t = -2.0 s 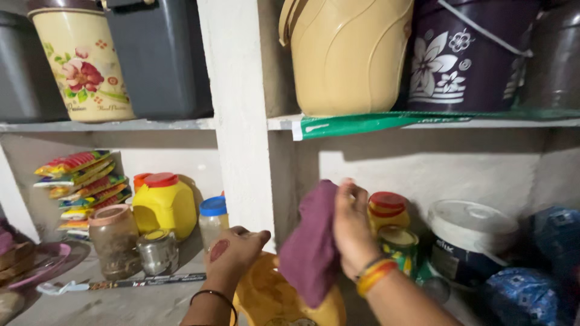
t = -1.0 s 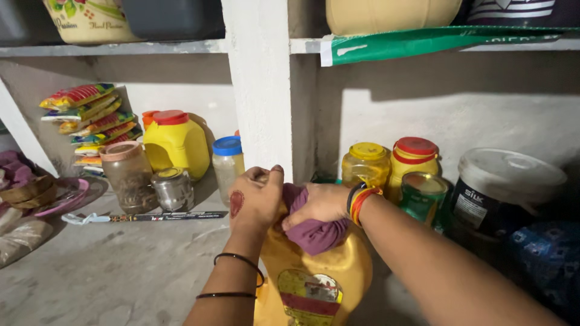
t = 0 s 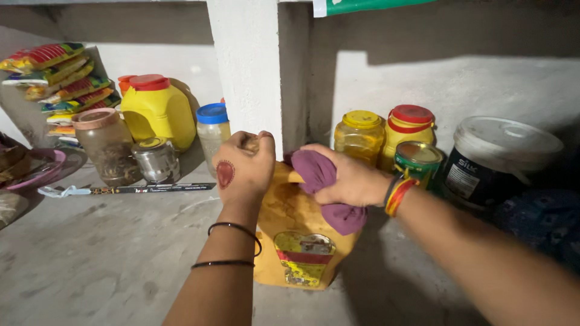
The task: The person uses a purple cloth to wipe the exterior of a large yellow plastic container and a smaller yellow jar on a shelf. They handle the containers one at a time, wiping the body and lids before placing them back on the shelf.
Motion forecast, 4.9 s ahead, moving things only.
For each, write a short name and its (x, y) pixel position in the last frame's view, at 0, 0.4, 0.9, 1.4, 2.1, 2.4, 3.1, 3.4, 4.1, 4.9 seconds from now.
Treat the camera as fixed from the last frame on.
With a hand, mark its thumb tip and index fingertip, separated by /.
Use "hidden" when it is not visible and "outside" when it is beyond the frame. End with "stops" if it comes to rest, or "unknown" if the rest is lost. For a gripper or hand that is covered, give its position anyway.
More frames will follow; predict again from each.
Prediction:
purple cloth: (326, 188) (303, 185) (321, 190) (329, 185) (354, 193) (294, 210) (283, 196) (281, 209) (296, 186) (318, 229)
large yellow oil jug: (301, 231) (299, 231) (302, 226) (294, 231) (296, 227) (291, 250) (300, 244) (289, 255) (301, 239) (284, 225)
small yellow screw cap: (253, 144) (251, 144) (253, 144) (250, 146) (247, 148) (245, 148) (245, 146) (242, 149) (245, 142) (243, 145)
right hand: (317, 200)/(298, 153) (298, 194)/(298, 143) (292, 189)/(298, 157) (306, 185)/(325, 137) (362, 188)/(362, 145) (272, 181)/(291, 151) (278, 183)/(292, 129) (267, 211)/(277, 134) (276, 192)/(296, 142) (332, 276)/(298, 258)

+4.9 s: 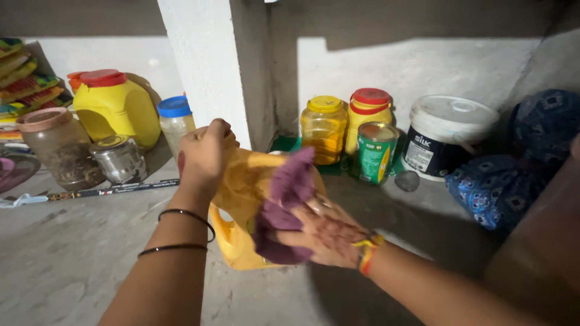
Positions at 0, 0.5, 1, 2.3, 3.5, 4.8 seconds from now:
purple cloth: (285, 208) (284, 185) (313, 170) (253, 179) (297, 142) (255, 138)
large yellow oil jug: (254, 208) (266, 212) (267, 204) (261, 228) (270, 203) (269, 201)
small yellow screw cap: (207, 134) (206, 136) (207, 134) (205, 140) (211, 143) (211, 146)
left hand: (223, 122)/(232, 135) (223, 123)/(231, 136) (224, 123)/(231, 138) (215, 125)/(217, 146) (239, 142)/(214, 141) (240, 163)/(183, 114)
right hand: (300, 250)/(268, 236) (267, 186)/(267, 145) (303, 177)/(302, 150) (250, 196)/(249, 127) (304, 126)/(299, 121) (243, 149)/(251, 122)

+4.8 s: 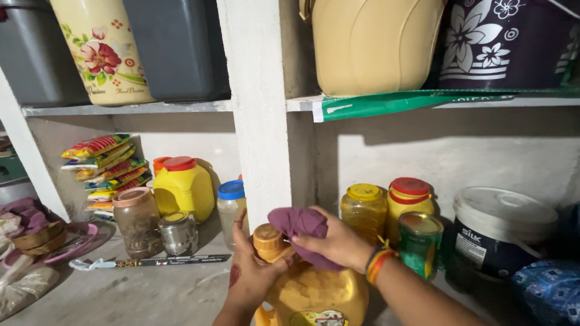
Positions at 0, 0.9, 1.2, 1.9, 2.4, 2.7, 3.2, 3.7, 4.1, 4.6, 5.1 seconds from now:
large yellow oil jug: (315, 294) (309, 299) (308, 307) (308, 306) (317, 322) (314, 323) (305, 310) (301, 299) (297, 298) (299, 294) (303, 287)
small yellow screw cap: (267, 238) (276, 233) hidden hidden hidden hidden hidden hidden hidden hidden (266, 196)
left hand: (291, 255)/(247, 209) (268, 238)/(278, 222) (273, 236)/(277, 236) (274, 240)/(270, 228) (299, 257)/(272, 240) (279, 274)/(283, 209) (294, 229)/(271, 210) (286, 223)/(284, 214) (291, 219)/(262, 222) (281, 238)/(278, 224) (273, 176)/(257, 209)
right hand: (293, 241)/(300, 215) (303, 236)/(324, 213) (303, 237)/(316, 217) (303, 237)/(314, 224) (296, 239)/(308, 227) (300, 246)/(318, 232) (302, 236)/(320, 233) (300, 234)/(316, 225) (297, 239)/(316, 227) (298, 239)/(316, 228) (303, 229)/(319, 216)

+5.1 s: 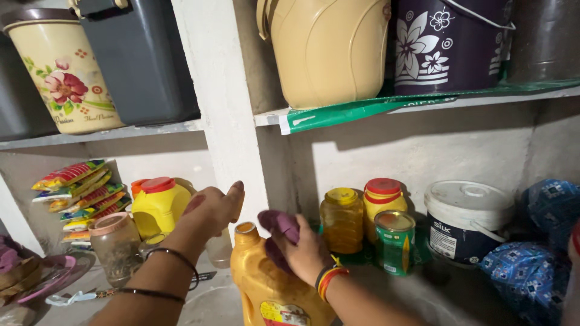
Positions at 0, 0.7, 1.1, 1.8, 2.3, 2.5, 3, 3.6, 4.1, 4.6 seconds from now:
purple cloth: (279, 234) (306, 212) (318, 211) (335, 234) (325, 270) (330, 272) (320, 267) (315, 260) (332, 272) (339, 263)
large yellow oil jug: (276, 290) (287, 303) stops
small yellow screw cap: (237, 206) (287, 213) (296, 207) (300, 210) (304, 214) (306, 215) hidden hidden (307, 216) (303, 226)
left hand: (241, 186)/(229, 220) (273, 185)/(289, 210) (282, 183)/(302, 205) (314, 189)/(317, 211) (302, 205)/(300, 210) (312, 215)/(314, 202) (287, 208)/(295, 232) (283, 206)/(284, 263) (305, 233)/(310, 205) (298, 226)/(307, 223)
right hand: (274, 234)/(290, 221) (308, 210)/(302, 172) (319, 204)/(318, 167) (334, 239)/(330, 204) (311, 240)/(317, 222) (316, 226)/(311, 218) (309, 259)/(307, 230) (315, 260)/(305, 226) (322, 224)/(315, 215) (319, 229)/(328, 213)

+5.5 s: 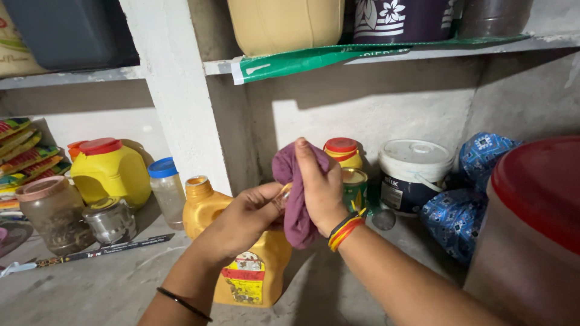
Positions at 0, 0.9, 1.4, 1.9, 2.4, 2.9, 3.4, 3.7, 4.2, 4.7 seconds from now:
purple cloth: (295, 192) (284, 269) stops
large yellow oil jug: (245, 252) (245, 252) (245, 252) (241, 243) (230, 247) (241, 242) (242, 260) stops
small yellow screw cap: (285, 192) (221, 180) (260, 170) (290, 174) (267, 169) (243, 183) (245, 190) (246, 192) (245, 196) (241, 193)
left hand: (287, 201)/(302, 200) (212, 183)/(213, 176) (249, 191)/(236, 164) (260, 205)/(245, 209) (220, 225)/(222, 204) (223, 212)/(224, 200) (225, 209)/(223, 199) (222, 205)/(218, 198) (222, 204)/(216, 201) (225, 203)/(217, 203)
right hand: (302, 142)/(297, 168) (300, 194)/(314, 198) (259, 169)/(258, 162) (288, 169)/(290, 165) (265, 176)/(263, 158) (247, 191)/(229, 176) (220, 194)/(248, 178) (240, 179)/(268, 177) (232, 176)/(276, 186) (231, 201)/(240, 186)

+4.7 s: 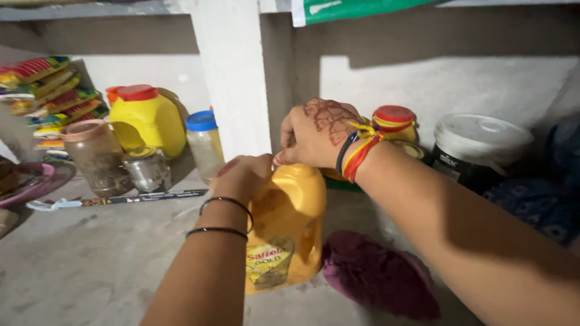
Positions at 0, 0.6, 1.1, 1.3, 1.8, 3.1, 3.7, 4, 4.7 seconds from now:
purple cloth: (376, 274) (376, 274) (376, 274) (376, 274) (376, 274) (293, 156) (295, 162) (274, 153) (305, 158)
large yellow oil jug: (281, 226) (278, 230) (283, 228) (280, 230) (280, 229) (267, 239) (272, 235) (268, 233) (260, 230)
left hand: (265, 164)/(255, 163) (264, 162)/(253, 168) (262, 161)/(248, 171) (262, 160)/(247, 172) (267, 158)/(241, 172) (261, 172)/(251, 167) (260, 178)/(251, 186) (257, 174)/(246, 182) (261, 154)/(257, 170)
right hand: (284, 162)/(293, 145) (271, 148)/(275, 145) (294, 168)/(281, 139) (284, 165)/(283, 140) (277, 167)/(290, 144) (280, 161)/(278, 115) (274, 131)/(297, 133) (271, 158)/(259, 118) (311, 159)/(296, 120)

